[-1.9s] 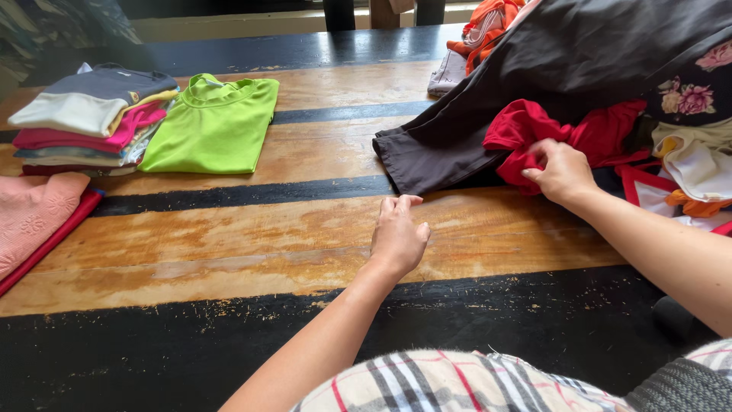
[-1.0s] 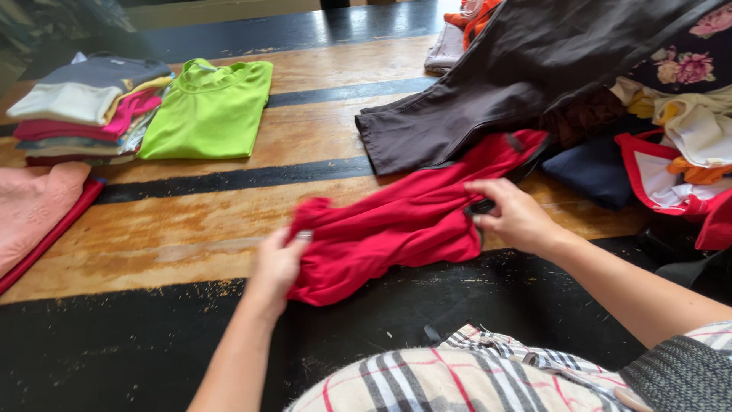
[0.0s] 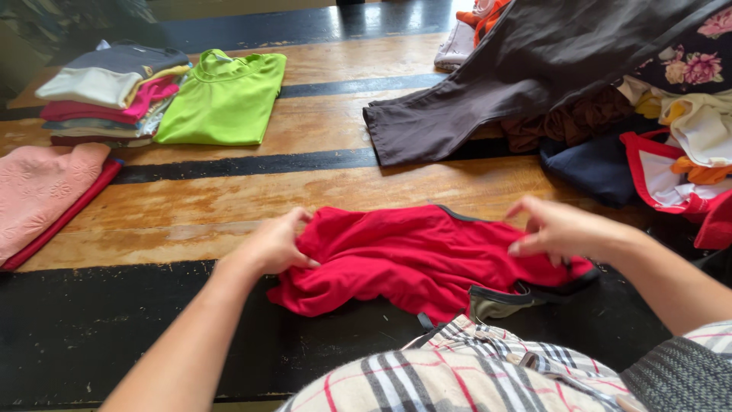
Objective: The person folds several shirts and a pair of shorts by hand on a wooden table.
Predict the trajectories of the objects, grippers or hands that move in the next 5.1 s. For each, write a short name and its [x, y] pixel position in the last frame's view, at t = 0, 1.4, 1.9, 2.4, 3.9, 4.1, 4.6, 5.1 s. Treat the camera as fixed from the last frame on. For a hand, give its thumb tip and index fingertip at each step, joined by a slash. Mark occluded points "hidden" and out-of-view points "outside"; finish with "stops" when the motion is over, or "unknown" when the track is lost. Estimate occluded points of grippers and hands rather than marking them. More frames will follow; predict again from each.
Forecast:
red and olive tank top: [417, 257] [342, 198] [338, 215] [336, 226] [334, 105] [308, 57] [356, 205] [363, 232]
left hand: [315, 266]/[308, 216] [275, 276]/[252, 243] [268, 242]/[259, 221] [289, 264]/[268, 278] [176, 32]/[180, 36] [167, 65]/[177, 63] [250, 258]/[242, 244] [264, 224]/[251, 230]
right hand: [511, 250]/[513, 221] [497, 236]/[491, 213] [460, 239]/[459, 216] [442, 279]/[435, 265] unknown

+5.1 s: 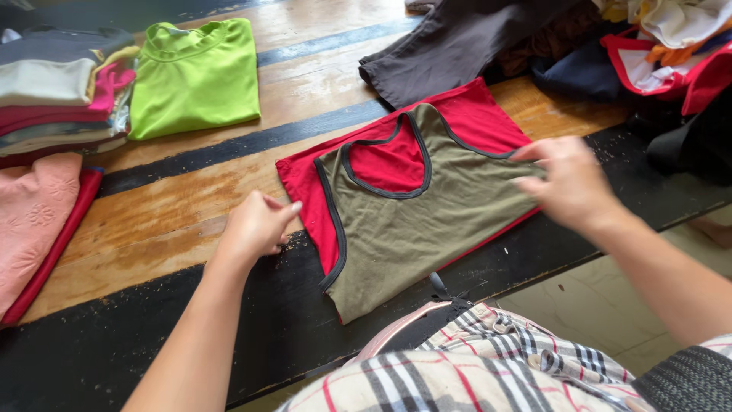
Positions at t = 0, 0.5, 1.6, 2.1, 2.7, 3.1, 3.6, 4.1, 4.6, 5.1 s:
red and olive tank top: [406, 195] [428, 188] [445, 161] [443, 159] [454, 161] [461, 164] [453, 165] [451, 183] [449, 188] [463, 173]
left hand: [301, 209]/[284, 219] [316, 160]/[307, 175] [437, 56]/[431, 58] [483, 170]/[467, 147] [566, 220]/[549, 176] [569, 205]/[579, 192] [531, 222]/[548, 186] [403, 219]/[396, 222] [430, 236]/[383, 224] [447, 218]/[421, 194]
right hand: [518, 184]/[521, 160] [366, 312]/[336, 268] [549, 166]/[542, 156] [542, 175]/[526, 168] [542, 166]/[515, 173] [519, 122]/[496, 109] [518, 131]/[495, 118] [535, 147]/[526, 149] [512, 133]/[494, 117] [527, 107]/[516, 88]

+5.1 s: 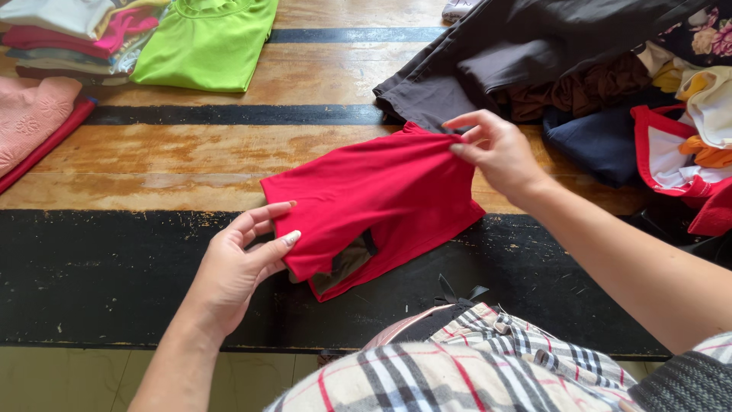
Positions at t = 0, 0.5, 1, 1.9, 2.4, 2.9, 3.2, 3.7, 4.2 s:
red and olive tank top: [372, 204] [371, 219] [373, 218] [377, 228] [377, 218] [435, 204] [438, 203] [440, 200] [434, 199]
left hand: [296, 241]/[294, 212] [301, 262]/[274, 232] [270, 245]/[247, 220] [326, 205]/[288, 174] [306, 178]/[289, 162] [328, 219]/[337, 203] [430, 203]/[418, 168] [373, 158]/[346, 143] [353, 130]/[339, 138]
right hand: [449, 154]/[445, 131] [455, 216]/[456, 181] [474, 210]/[478, 167] [429, 213]/[435, 167] [454, 178]/[457, 170] [533, 203]/[518, 193] [449, 228]/[450, 186] [508, 174]/[520, 145] [505, 141]/[513, 140]

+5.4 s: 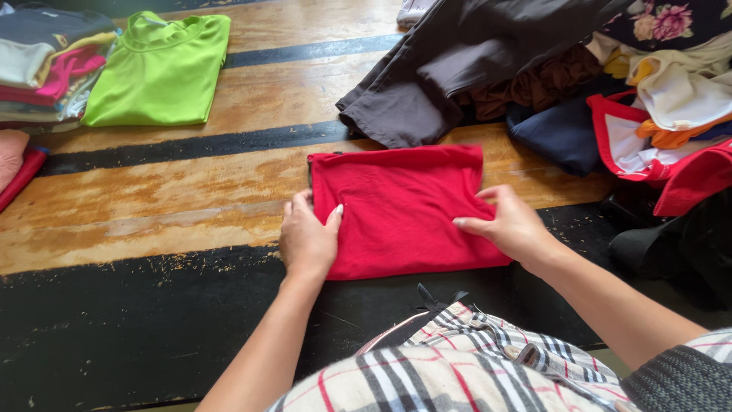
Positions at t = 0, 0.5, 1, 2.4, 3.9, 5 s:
red and olive tank top: [403, 212] [346, 176] [355, 189] [252, 58] [281, 68] [281, 68]
red short-sleeved T-shirt: [693, 181] [693, 181] [693, 181] [693, 181] [693, 181] [609, 161]
left hand: [339, 207]/[305, 191] [277, 208]/[271, 214] [288, 181]/[254, 166] [209, 66]/[200, 54] [428, 171]/[432, 153] [590, 179]/[596, 138]
right hand: [459, 219]/[482, 196] [430, 138]/[427, 103] [411, 225]/[403, 229] [301, 57]/[308, 31] [519, 161]/[516, 143] [605, 145]/[603, 138]

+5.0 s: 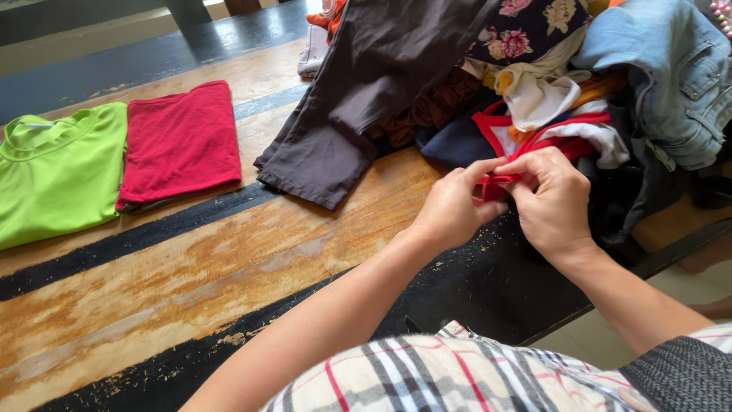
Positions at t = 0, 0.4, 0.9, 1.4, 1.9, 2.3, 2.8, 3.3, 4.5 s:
red short-sleeved T-shirt: [520, 169] [519, 166] [474, 158] [172, 290] [280, 280] [247, 288] [219, 289] [188, 288] [227, 247]
left hand: [504, 207]/[499, 166] [488, 141]/[498, 147] [359, 138]/[370, 139] [42, 261]/[48, 249] [241, 274]/[257, 287] outside [46, 290]/[68, 282] outside outside
right hand: [507, 175]/[503, 169] [551, 168]/[585, 143] [584, 147]/[608, 93] [552, 152]/[582, 126] [342, 276]/[335, 226] [325, 267]/[320, 250] [164, 330]/[151, 280] [246, 223]/[235, 207] [278, 314]/[291, 300]

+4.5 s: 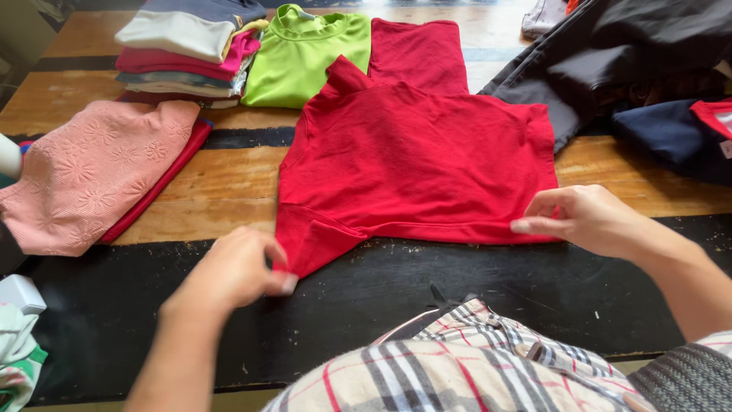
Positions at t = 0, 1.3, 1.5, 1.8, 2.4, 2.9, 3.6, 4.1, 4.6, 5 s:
red short-sleeved T-shirt: [412, 166] [426, 182] [427, 181] [426, 178] [425, 192] [424, 202] [422, 203] [425, 205] [429, 215] [430, 220]
left hand: [289, 273]/[278, 260] [278, 207]/[287, 191] [281, 190]/[275, 188] [285, 202]/[269, 174] [272, 240]/[290, 223] [287, 248]/[285, 242] [343, 214]/[307, 183] [327, 130]/[299, 120] [290, 201]/[301, 195] [309, 179]/[296, 168]
right hand: [519, 233]/[527, 226] [579, 229]/[574, 234] [578, 209]/[569, 201] [572, 210]/[570, 180] [575, 211]/[560, 202] [565, 225]/[560, 211] [532, 197]/[541, 163] [533, 137]/[537, 121] [576, 178]/[571, 169] [542, 187]/[549, 165]

